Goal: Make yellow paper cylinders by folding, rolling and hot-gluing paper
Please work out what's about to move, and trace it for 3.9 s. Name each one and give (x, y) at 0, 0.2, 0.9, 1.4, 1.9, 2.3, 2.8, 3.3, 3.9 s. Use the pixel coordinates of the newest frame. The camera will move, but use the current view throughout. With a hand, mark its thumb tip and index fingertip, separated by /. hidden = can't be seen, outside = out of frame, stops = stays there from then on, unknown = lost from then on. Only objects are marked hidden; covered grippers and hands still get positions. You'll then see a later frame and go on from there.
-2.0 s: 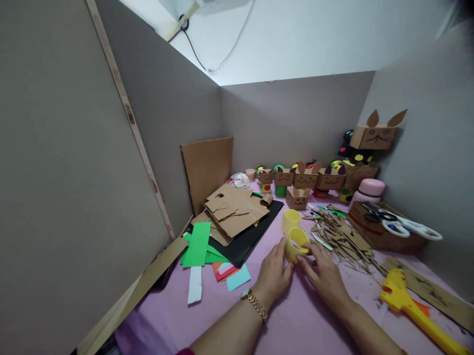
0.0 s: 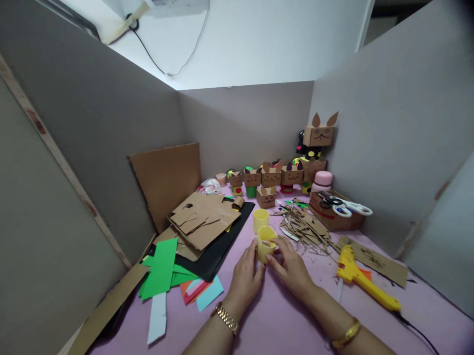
yellow paper cylinder: (267, 244) (266, 243) (265, 242) (263, 242) (259, 241) (254, 241) (253, 241) (251, 245) (252, 246)
yellow paper cylinder: (261, 219) (261, 219) (261, 219) (261, 219) (261, 219) (261, 219) (280, 223) (280, 239) (275, 245)
left hand: (261, 263)/(258, 239) (261, 261)/(258, 238) (262, 260)/(258, 239) (262, 258)/(249, 233) (265, 251)/(243, 221) (258, 251)/(239, 222) (258, 247)/(238, 222) (259, 252)/(239, 224) (260, 254)/(239, 226)
right hand: (271, 255)/(268, 242) (271, 255)/(268, 242) (270, 257)/(268, 238) (273, 258)/(275, 231) (278, 261)/(271, 232) (272, 221)/(262, 211) (289, 227)/(283, 227) (280, 253)/(286, 217) (274, 257)/(280, 225)

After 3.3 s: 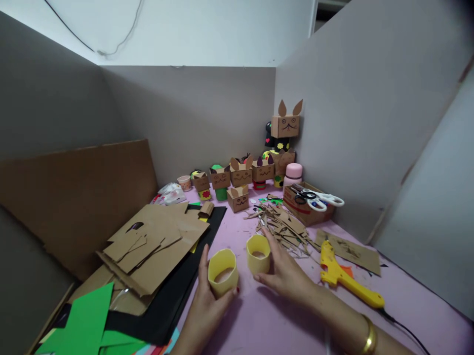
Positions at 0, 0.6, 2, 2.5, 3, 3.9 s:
yellow paper cylinder: (223, 273) (224, 274) (220, 278) (219, 273) (219, 271) (217, 262)
yellow paper cylinder: (258, 254) (253, 264) (258, 231) (250, 268) (249, 266) (244, 265)
right hand: (259, 276)/(263, 227) (253, 284)/(256, 238) (254, 243)/(260, 212) (257, 287)/(252, 245) (248, 286)/(246, 269) (236, 258)/(233, 258)

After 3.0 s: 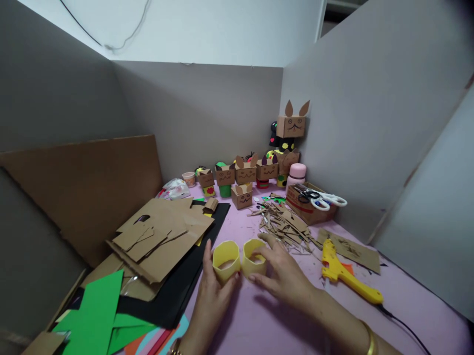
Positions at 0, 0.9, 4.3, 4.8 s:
yellow paper cylinder: (226, 261) (229, 251) (231, 224) (231, 224)
yellow paper cylinder: (254, 258) (249, 258) (249, 225) (249, 225)
black sheet: (179, 288) (179, 288) (179, 288) (170, 293)
left hand: (234, 269)/(208, 242) (229, 274)/(204, 245) (185, 308)/(184, 271) (158, 294)/(182, 278)
right hand: (253, 277)/(251, 261) (241, 251)/(239, 251) unknown

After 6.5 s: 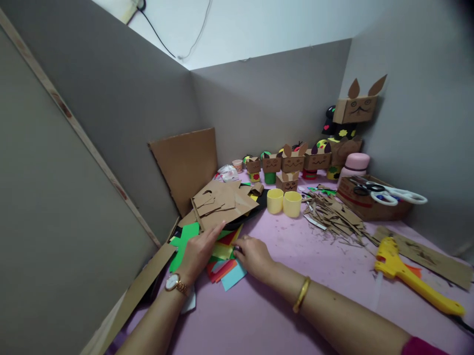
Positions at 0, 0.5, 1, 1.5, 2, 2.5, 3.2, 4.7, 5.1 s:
left hand: (214, 239)/(226, 222) (216, 240)/(225, 226) (217, 241)/(224, 227) (218, 242)/(225, 229) (218, 243)/(226, 229) (219, 247)/(230, 233) (217, 248)/(229, 238) (217, 247)/(230, 236) (215, 250)/(231, 235)
right hand: (236, 252)/(231, 249) (228, 263)/(227, 254) (230, 259)/(228, 257) (232, 254)/(229, 256) (230, 259)/(226, 253) (226, 254)/(226, 254) (228, 259)/(228, 262) unknown

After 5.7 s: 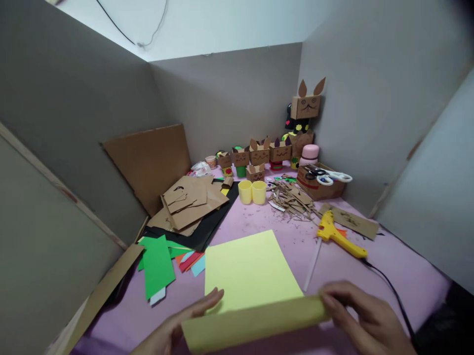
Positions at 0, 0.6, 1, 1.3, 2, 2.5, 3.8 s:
yellow paper sheet: (248, 291) (248, 269) (247, 265) (255, 255) (264, 231) (260, 231) (263, 203)
yellow paper sheet: (252, 318) (248, 269) (247, 265) (255, 255) (264, 231) (260, 231) (259, 227)
left hand: (204, 354)/(217, 303) (221, 246)/(220, 251) (219, 248)/(219, 250) (224, 237)/(223, 237) (228, 215)/(229, 219) (224, 216)/(217, 208) (223, 218)/(223, 225)
right hand: (319, 296)/(312, 303) (273, 230)/(269, 235) (271, 231)/(267, 233) (277, 219)/(274, 221) (286, 207)/(285, 207) (285, 210)/(284, 212) (288, 205)/(285, 209)

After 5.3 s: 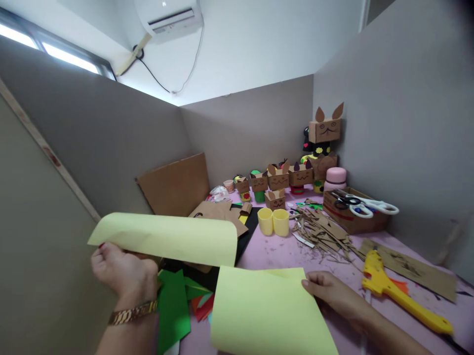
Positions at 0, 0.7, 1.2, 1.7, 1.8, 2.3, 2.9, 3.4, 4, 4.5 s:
yellow paper sheet: (267, 313) (265, 315) (265, 310) (264, 314) (263, 315) (267, 320) (275, 276) (279, 279) (277, 278) (284, 287)
yellow paper sheet: (169, 238) (196, 254) (162, 235) (193, 240) (193, 241) (195, 232) (201, 237) stops
stack of brown cardboard pieces: (218, 213) (218, 213) (218, 223) (224, 231) (224, 234) (236, 223) stops
left hand: (106, 236)/(111, 233) (178, 268)/(175, 262) (174, 240)/(178, 237) (187, 246)/(186, 244) (187, 245)/(187, 243) (218, 229)/(223, 229) (242, 257)/(240, 264) (241, 247)/(245, 240) (237, 252)/(236, 258) (245, 255)/(236, 260)
right hand: (296, 283)/(303, 297) (294, 288)/(302, 298) (293, 287)/(301, 297) (293, 288)/(300, 302) (293, 288)/(301, 301) (295, 287)/(303, 299) (312, 256)/(312, 263) (312, 258)/(304, 259) (328, 255)/(303, 250) (312, 255)/(312, 270)

